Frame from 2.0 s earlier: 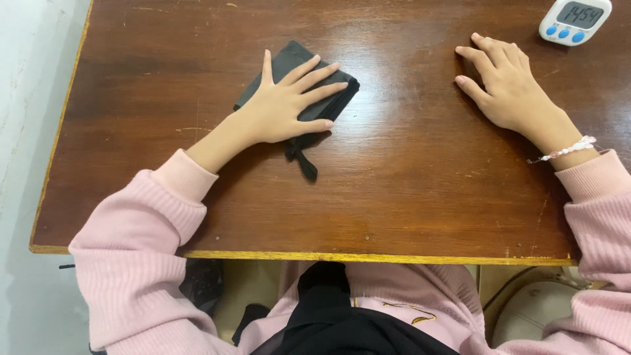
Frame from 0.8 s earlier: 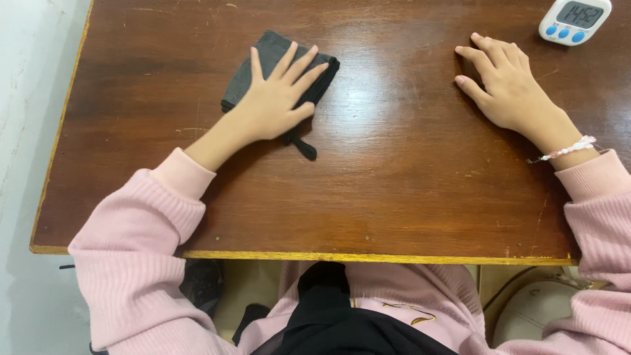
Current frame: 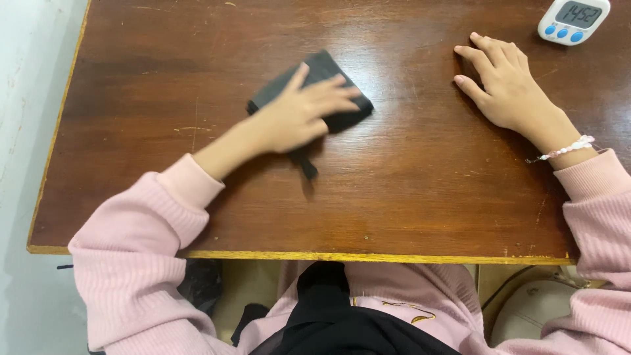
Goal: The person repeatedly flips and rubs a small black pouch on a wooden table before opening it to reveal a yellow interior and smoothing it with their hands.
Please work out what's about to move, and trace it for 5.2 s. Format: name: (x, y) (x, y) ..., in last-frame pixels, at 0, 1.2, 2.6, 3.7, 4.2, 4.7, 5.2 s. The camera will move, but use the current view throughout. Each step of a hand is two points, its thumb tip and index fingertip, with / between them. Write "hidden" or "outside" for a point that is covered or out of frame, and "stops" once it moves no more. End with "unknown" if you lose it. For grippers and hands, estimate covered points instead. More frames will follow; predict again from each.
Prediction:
folded dark gray cloth pouch with yellow lining: (310, 104) (331, 124) (310, 103) (317, 107) (302, 95) (332, 124) (332, 125)
left hand: (323, 125)/(355, 107) (355, 153)/(379, 129) (330, 121)/(355, 100) (344, 135)/(366, 107) (331, 125)/(349, 89) (350, 152)/(379, 131) (345, 146)/(376, 131)

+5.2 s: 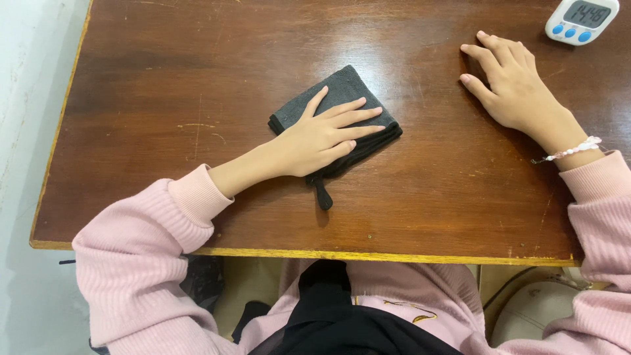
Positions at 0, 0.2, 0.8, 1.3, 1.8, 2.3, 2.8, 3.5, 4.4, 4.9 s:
folded dark gray cloth pouch with yellow lining: (336, 122) (336, 121) (336, 122) (335, 122) (326, 111) (280, 73) (343, 140) (341, 133) (319, 99) (319, 100)
left hand: (349, 144)/(380, 129) (347, 137)/(377, 123) (357, 152)/(380, 127) (364, 163)/(379, 125) (351, 140)/(373, 107) (321, 93)/(324, 53) (368, 178)/(392, 147) (363, 178)/(387, 138) (329, 111)/(352, 104) (328, 113)/(359, 98)

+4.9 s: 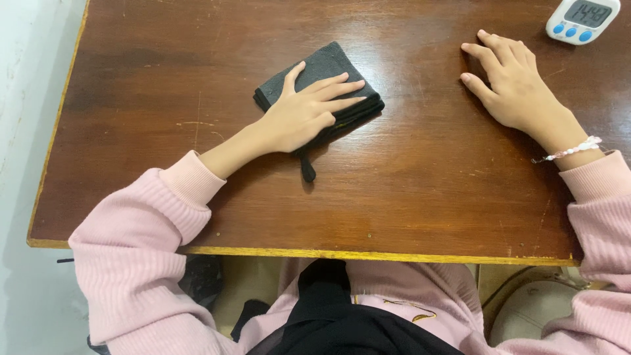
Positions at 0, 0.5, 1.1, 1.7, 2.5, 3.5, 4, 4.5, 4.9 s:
folded dark gray cloth pouch with yellow lining: (319, 99) (347, 142) (324, 104) (332, 120) (333, 122) (333, 122) (332, 120) (331, 118) (339, 134)
left hand: (328, 111)/(359, 97) (365, 172)/(395, 152) (342, 123)/(365, 99) (350, 145)/(380, 135) (350, 147)/(376, 134) (354, 154)/(382, 131) (352, 145)/(371, 141) (346, 149)/(378, 123) (357, 172)/(396, 155)

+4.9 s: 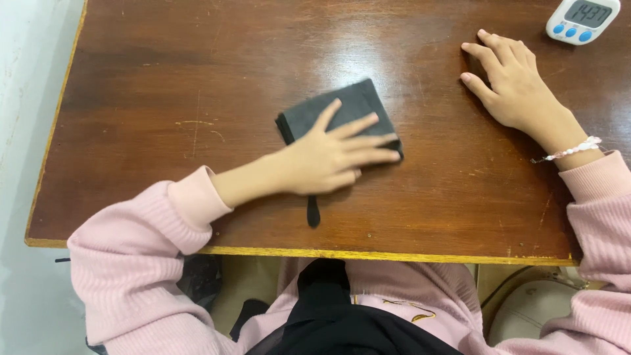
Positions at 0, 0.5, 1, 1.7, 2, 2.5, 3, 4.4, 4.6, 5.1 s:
folded dark gray cloth pouch with yellow lining: (339, 134) (330, 115) (297, 76) (322, 109) (322, 109) (322, 109) (322, 109) (323, 105) (285, 74) (339, 141)
left hand: (357, 172)/(396, 154) (346, 144)/(386, 120) (324, 104)/(344, 59) (347, 146)/(371, 130) (347, 145)/(375, 124) (346, 144)/(371, 120) (342, 139)/(366, 106) (348, 145)/(374, 107) (323, 100)/(330, 58) (355, 163)/(393, 144)

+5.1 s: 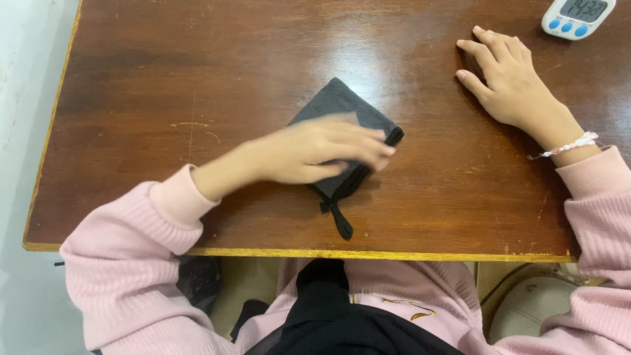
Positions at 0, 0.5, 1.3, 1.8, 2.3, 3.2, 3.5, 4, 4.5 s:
folded dark gray cloth pouch with yellow lining: (335, 140) (294, 102) (318, 120) (309, 96) (310, 99) (363, 155) (378, 164) (336, 108) (334, 96)
left hand: (351, 162)/(389, 142) (312, 94)/(312, 68) (352, 176)/(363, 115) (323, 95)/(335, 55) (331, 106)/(340, 98) (360, 215)/(401, 183) (349, 217)/(390, 217) (336, 134)/(341, 97) (355, 164)/(374, 125)

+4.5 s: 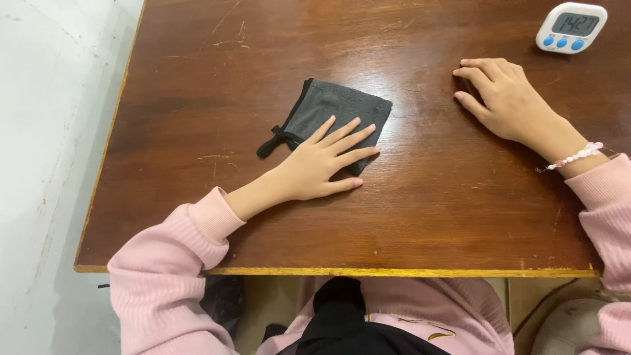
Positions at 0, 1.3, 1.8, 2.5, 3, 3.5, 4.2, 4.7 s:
folded dark gray cloth pouch with yellow lining: (337, 125) (340, 128) (377, 167) (418, 123) (410, 126) (412, 132) (440, 94) (399, 171)
left hand: (362, 185)/(377, 149) (361, 181)/(364, 127) (371, 207)/(378, 167) (375, 203)/(379, 166) (364, 172)/(366, 142) (357, 160)/(355, 144) (354, 161)/(353, 150) (348, 157)/(351, 151)
right hand: (459, 98)/(458, 73) (459, 99)/(457, 76) (398, 201)/(376, 155) (417, 156)/(416, 113) (417, 158)/(404, 124) (419, 160)/(405, 128) (442, 121)/(435, 93) (412, 193)/(395, 163)

